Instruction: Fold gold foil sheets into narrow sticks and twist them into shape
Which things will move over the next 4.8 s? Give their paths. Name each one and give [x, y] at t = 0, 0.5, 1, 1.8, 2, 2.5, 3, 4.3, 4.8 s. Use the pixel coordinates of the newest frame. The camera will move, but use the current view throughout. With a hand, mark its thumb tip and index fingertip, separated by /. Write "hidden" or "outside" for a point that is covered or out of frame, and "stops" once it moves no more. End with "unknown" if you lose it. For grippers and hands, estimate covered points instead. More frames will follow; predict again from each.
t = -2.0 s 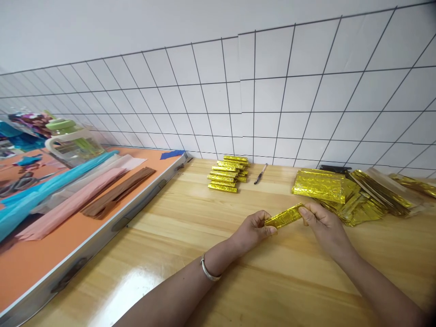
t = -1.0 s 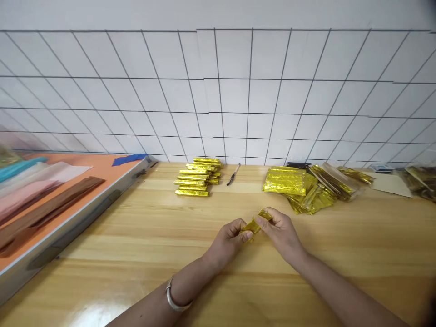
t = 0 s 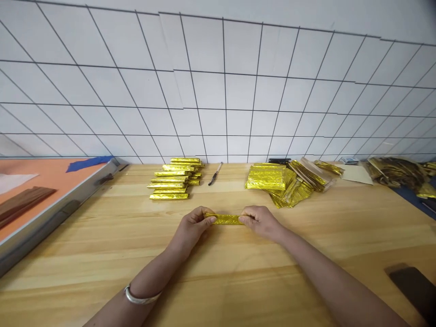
folded gold foil strip: [226, 219] [226, 223] [226, 231] [223, 223] [223, 223] [225, 225] [227, 223] [226, 229] [229, 227]
left hand: [217, 218]/[214, 219] [214, 217]/[212, 221] [223, 232]/[224, 233] [221, 225]/[217, 224] [220, 225]/[216, 226] [218, 227]/[210, 229] [216, 223]/[213, 228] [226, 229]/[224, 233] [222, 225]/[218, 230]
right hand: [240, 219]/[244, 225] [241, 224]/[246, 230] [228, 239]/[232, 240] [235, 228]/[241, 233] [235, 229]/[240, 234] [236, 232]/[246, 234] [240, 228]/[249, 232] [232, 230]/[234, 234] [237, 224]/[239, 230]

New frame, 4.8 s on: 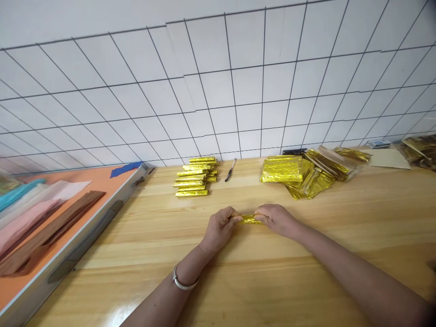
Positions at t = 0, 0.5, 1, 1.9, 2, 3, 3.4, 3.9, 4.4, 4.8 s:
folded gold foil strip: [249, 219] [247, 215] [251, 216] [249, 210] [248, 210] [250, 224] [254, 223] stops
left hand: [241, 217]/[239, 222] [245, 217]/[239, 214] [245, 219]/[239, 217] [236, 210]/[237, 214] [237, 211]/[238, 213] [245, 255]/[248, 229] [241, 226]/[243, 215] [236, 240]/[242, 239] [240, 234]/[245, 231] [240, 234]/[243, 230]
right hand: [255, 216]/[258, 222] [257, 214]/[259, 219] [256, 221]/[250, 215] [261, 206]/[261, 210] [261, 207]/[260, 208] [265, 245]/[254, 223] [273, 227]/[263, 211] [278, 226]/[271, 224] [274, 230]/[268, 225] [274, 229]/[267, 221]

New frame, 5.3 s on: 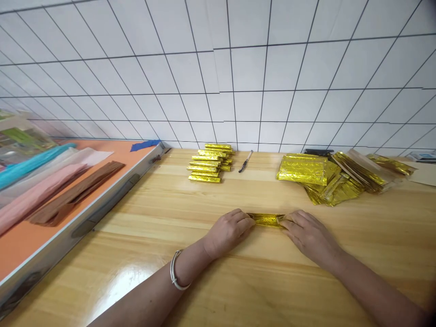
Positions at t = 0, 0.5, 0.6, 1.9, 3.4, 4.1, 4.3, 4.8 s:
folded gold foil strip: [266, 220] [267, 221] [266, 221] [268, 220] [268, 227] [261, 248] [259, 251] [263, 246]
left hand: [252, 227]/[256, 225] [250, 228]/[254, 227] [250, 225]/[253, 227] [251, 221]/[250, 222] [259, 241]/[260, 228] [269, 242]/[266, 229] [262, 242]/[262, 238] [251, 268]/[263, 249]
right hand: [287, 231]/[281, 224] [289, 227]/[283, 227] [287, 226]/[283, 228] [288, 223]/[292, 226] [283, 268]/[272, 250] [283, 234]/[270, 219] [283, 242]/[266, 229] [276, 249]/[268, 225]

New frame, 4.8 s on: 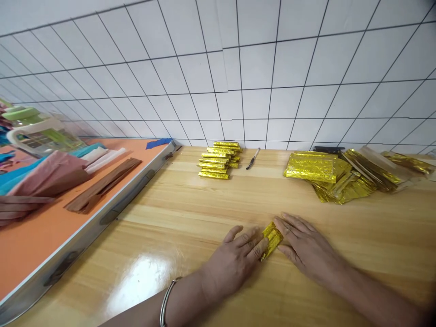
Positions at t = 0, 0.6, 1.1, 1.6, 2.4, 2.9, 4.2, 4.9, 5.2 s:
folded gold foil strip: [270, 240] [272, 222] [273, 232] [268, 232] stops
left hand: [258, 259]/[270, 242] [252, 232]/[262, 227] [256, 249]/[263, 240] [252, 242]/[254, 238] [251, 230]/[253, 237] [251, 229]/[248, 236] [255, 232]/[258, 229] [254, 234]/[259, 228] [253, 235]/[259, 234]
right hand: [283, 244]/[276, 221] [293, 231]/[284, 216] [298, 240]/[285, 234] [295, 239]/[285, 234] [290, 230]/[288, 234] [288, 229]/[293, 234] [289, 230]/[282, 227] stops

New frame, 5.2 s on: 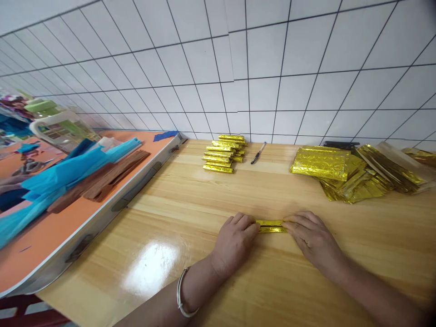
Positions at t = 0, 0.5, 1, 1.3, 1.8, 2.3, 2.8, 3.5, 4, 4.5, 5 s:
left hand: [255, 231]/[261, 230] [255, 223]/[256, 226] [250, 223]/[253, 225] [253, 222]/[253, 226] [253, 227]/[255, 229] [254, 237]/[260, 227] [254, 237]/[260, 230] [253, 233]/[259, 229] [256, 226]/[255, 227] [256, 220]/[255, 220] [255, 228]/[254, 231]

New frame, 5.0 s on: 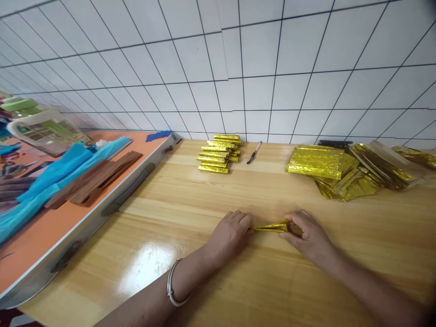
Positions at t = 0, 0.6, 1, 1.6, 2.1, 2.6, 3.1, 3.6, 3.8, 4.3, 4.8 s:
folded gold foil strip: [270, 228] [271, 229] [270, 232] [273, 231] [272, 235] [263, 231] [267, 218] [273, 209] [274, 210] stops
left hand: [252, 228]/[250, 232] [254, 232]/[251, 235] [253, 234]/[256, 234] [249, 235]/[258, 233] [259, 236]/[267, 234] [251, 230]/[258, 228] [261, 218]/[263, 218] [263, 207]/[263, 209] [260, 207]/[261, 208] [263, 215]/[267, 212] [262, 215]/[265, 214]
right hand: [284, 231]/[283, 224] [286, 231]/[285, 228] [286, 234]/[291, 238] [288, 234]/[284, 229] [279, 237]/[276, 236] [276, 233]/[274, 237] [275, 219]/[272, 222] [280, 211]/[277, 213] [282, 212]/[281, 216] [282, 217]/[276, 215] [283, 216]/[275, 215]

